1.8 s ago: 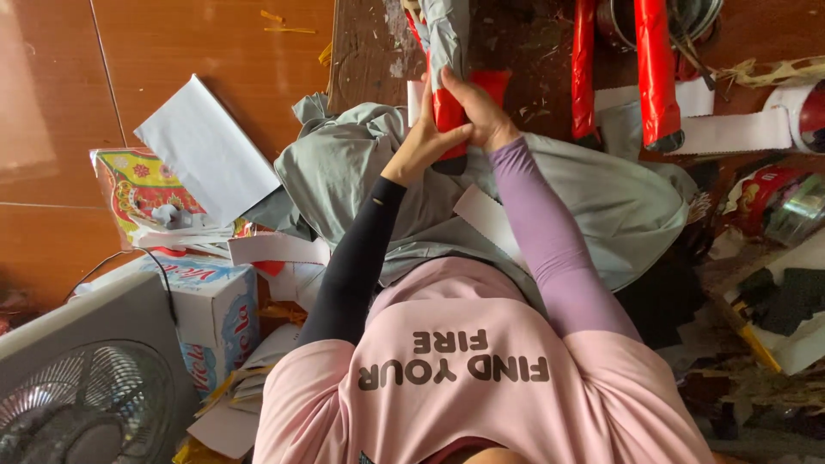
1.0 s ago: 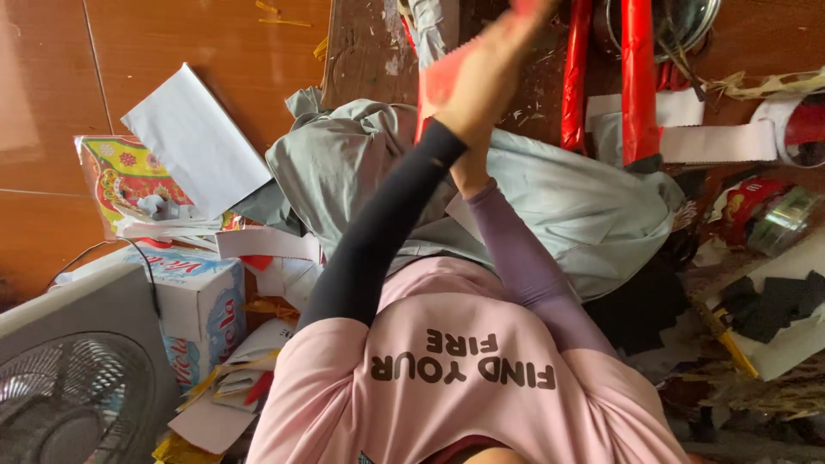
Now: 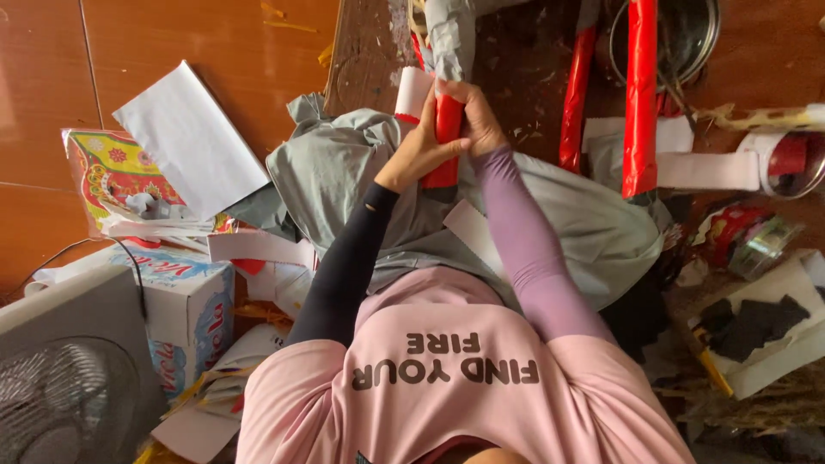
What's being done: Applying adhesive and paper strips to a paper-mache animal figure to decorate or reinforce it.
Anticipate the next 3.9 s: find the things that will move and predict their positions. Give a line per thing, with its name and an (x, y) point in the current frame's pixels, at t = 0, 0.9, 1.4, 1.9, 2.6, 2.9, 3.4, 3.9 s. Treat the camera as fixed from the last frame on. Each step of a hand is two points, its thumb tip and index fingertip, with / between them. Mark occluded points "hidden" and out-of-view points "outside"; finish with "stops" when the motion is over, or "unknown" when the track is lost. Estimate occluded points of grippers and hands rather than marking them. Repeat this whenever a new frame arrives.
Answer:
woven animal figure with red legs: (535, 52) (514, 36) (507, 38) (521, 25) (535, 4) outside outside outside
red and white paper strip: (432, 103) (512, 63) (455, 86) (432, 71) (432, 1) outside (420, 20) outside
left hand: (467, 145)/(433, 80) (455, 94)/(417, 53) (459, 109)/(427, 70) (464, 122)/(420, 55) (439, 36)/outside (438, 20)/outside (443, 3)/outside (368, 104)/(373, 58)
right hand: (448, 77)/(434, 80) (484, 77)/(477, 69) (478, 95)/(470, 106) (451, 42)/(430, 50) (462, 69)/(427, 80) (461, 81)/(428, 98) (432, 154)/(419, 141) (492, 66)/(438, 54)

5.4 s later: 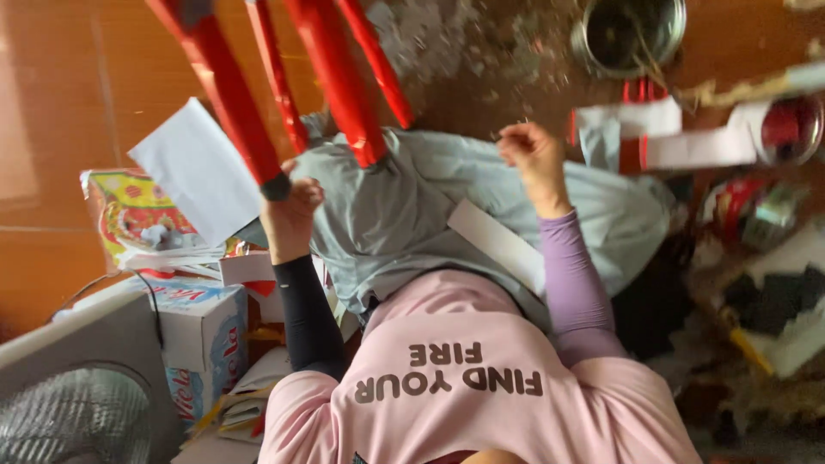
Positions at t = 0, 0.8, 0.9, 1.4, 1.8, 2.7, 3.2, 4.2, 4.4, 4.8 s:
woven animal figure with red legs: (277, 45) outside stops
red and white paper strip: (498, 245) (478, 217) (478, 216) (490, 207) (477, 190) (495, 217) (502, 159) (493, 68) stops
red and white paper strip: hidden hidden hidden (539, 261) (530, 262) (526, 254) (509, 157) (531, 90) stops
left hand: (272, 183)/(299, 164) (460, 214)/(469, 180) (460, 210)/(467, 180) (439, 153)/(437, 147) (414, 124)/(406, 115) (503, 220)/(501, 211) (496, 162)/(498, 166) (457, 129)/(439, 103) (475, 145)/(469, 109) (426, 177)/(420, 115)
right hand: (502, 141)/(503, 133) (474, 206)/(480, 205) (476, 200)/(485, 200) (521, 228)/(522, 216) (534, 242)/(533, 236) (512, 214)/(514, 219) (526, 151)/(540, 142) (615, 53)/(631, 36) (672, 41)/(686, 22) outside

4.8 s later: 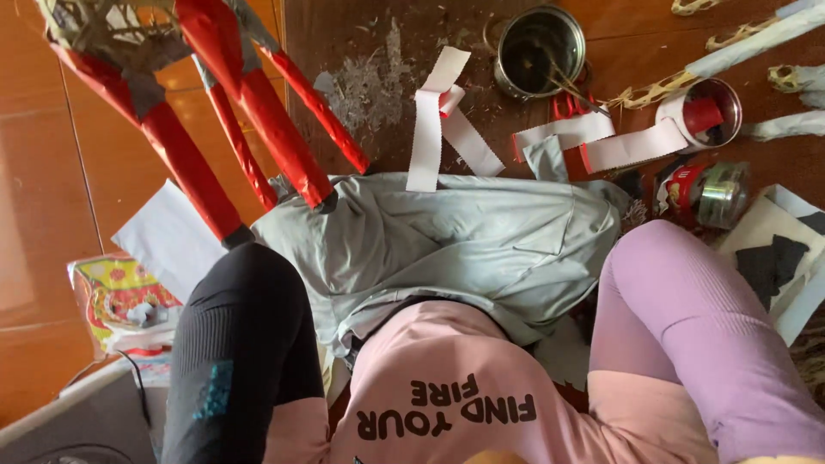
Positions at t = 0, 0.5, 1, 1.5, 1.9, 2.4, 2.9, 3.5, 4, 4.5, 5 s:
red and white paper strip: (429, 122) (429, 122) (429, 122) (431, 133) (415, 126) (423, 144) (422, 141) (435, 136) (442, 124) (421, 94) (407, 101)
thin glue brush: (557, 77) (557, 77) (556, 80) (555, 82) (519, 113) (442, 149) (444, 95) (465, 157) (476, 161) (507, 192) (564, 77)
left hand: (354, 228)/(338, 180) (340, 242)/(326, 200) (412, 198)/(409, 175) (428, 181)/(404, 169) (407, 189)/(410, 183) (412, 202)/(414, 194) (416, 205)/(420, 200) (430, 174)/(439, 170) (436, 127)/(452, 120) (408, 105)/(425, 87) (394, 112)/(397, 103)
right hand: (734, 181)/(776, 119) (678, 211)/(716, 106) (548, 103)/(553, 83) (564, 126)/(563, 106) (523, 140)/(512, 136) (471, 170)/(453, 153) (456, 125)/(452, 107) (488, 213)/(482, 185) (501, 226)/(499, 201) (503, 224)/(505, 196) (550, 114)/(559, 89)

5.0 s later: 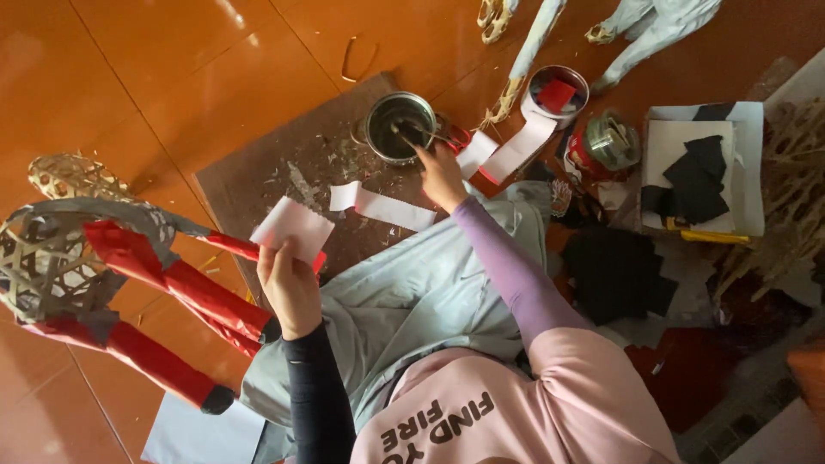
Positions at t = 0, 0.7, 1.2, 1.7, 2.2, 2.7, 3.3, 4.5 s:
woven animal figure with red legs: (110, 264) (110, 264) (110, 264) (110, 264) (110, 264) (110, 264) (107, 280) (95, 280)
red and white paper strip: (291, 232) (196, 338) (283, 373) (192, 305) (160, 277) (133, 295) (124, 282) (68, 319)
thin glue brush: (412, 143) (429, 154) stops
left hand: (282, 247)/(281, 240) (108, 376)/(87, 336) (276, 406)/(269, 395) (202, 330)/(207, 332) (153, 306)/(158, 304) (70, 369)/(75, 367) (120, 305)/(109, 303) (128, 316)/(79, 309)
right hand: (421, 171)/(416, 151) (334, 344)/(329, 332) (306, 358)/(305, 359) (168, 289)/(166, 295) (154, 259)/(147, 266) (177, 225)/(192, 226) (159, 247)/(172, 248) (54, 307)/(76, 303)

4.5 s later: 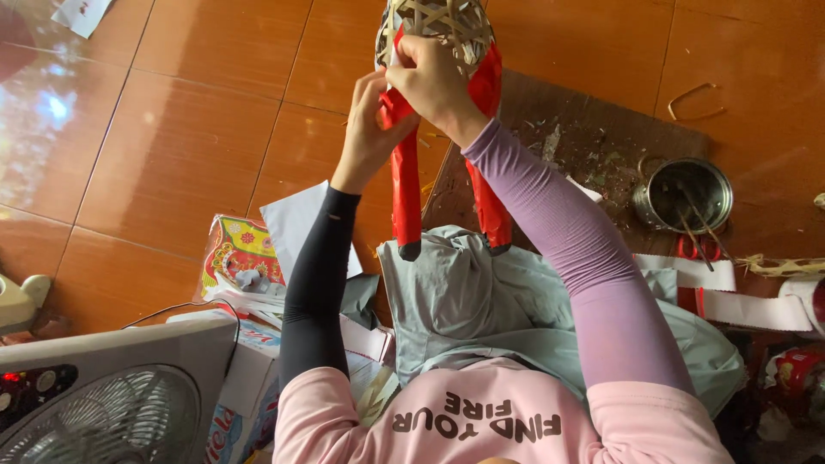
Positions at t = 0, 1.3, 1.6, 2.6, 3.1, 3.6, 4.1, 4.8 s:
woven animal figure with red legs: (441, 77) (435, 75) (435, 77) (437, 87) (487, 65) stops
red and white paper strip: (397, 84) (390, 90) (391, 94) (397, 97) (464, 91) stops
red and white paper strip: (586, 191) (586, 191) (586, 191) (586, 191) (586, 191) (605, 224) (585, 255) (549, 230)
left hand: (413, 120)/(402, 83) (369, 67)/(374, 66) (371, 64)/(358, 53) (367, 169)/(366, 155) (473, 329)/(492, 330) (556, 328)/(561, 325) (532, 272)/(549, 244) (512, 257)/(513, 262)
right hand: (392, 65)/(404, 77) (423, 94)/(412, 89) (422, 98)/(412, 92) (425, 98)/(421, 96) (586, 278)/(586, 273) (585, 208)/(616, 195) (531, 268)/(531, 268) (715, 229)/(726, 227)

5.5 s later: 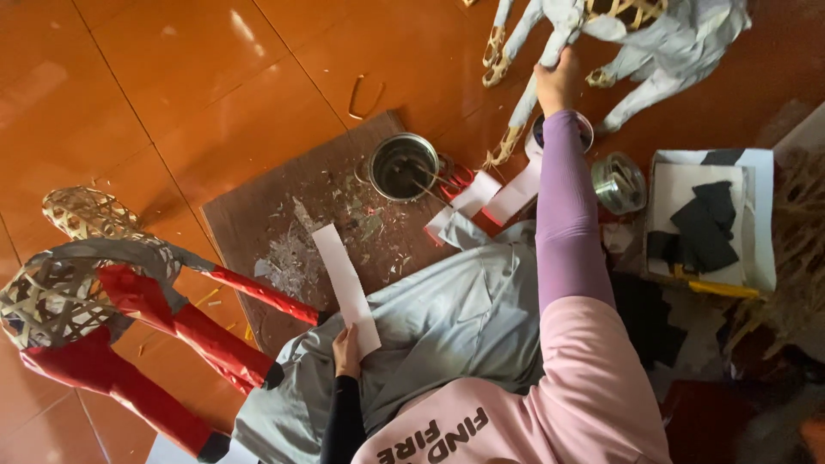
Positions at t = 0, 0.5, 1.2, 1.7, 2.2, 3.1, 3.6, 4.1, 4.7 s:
gray papered woven animal figure: (599, 15) (495, 49) (225, 49) outside outside outside outside outside hidden
gray papered woven animal figure: (670, 52) (670, 52) (670, 52) (670, 52) (670, 52) outside outside outside hidden
left hand: (352, 319)/(360, 317) (357, 315)/(366, 315) (362, 326)/(372, 328) (354, 334)/(364, 334) (344, 337)/(354, 338) (345, 333)/(355, 337) (348, 332)/(359, 335) (350, 319)/(360, 323) (346, 308)/(340, 293)
right hand: (536, 62)/(562, 43) (490, 44)/(501, 6) (204, 27)/(210, 21) (212, 28)/outside outside outside (374, 6)/outside (370, 135)/(368, 111) (370, 321)/(362, 311)

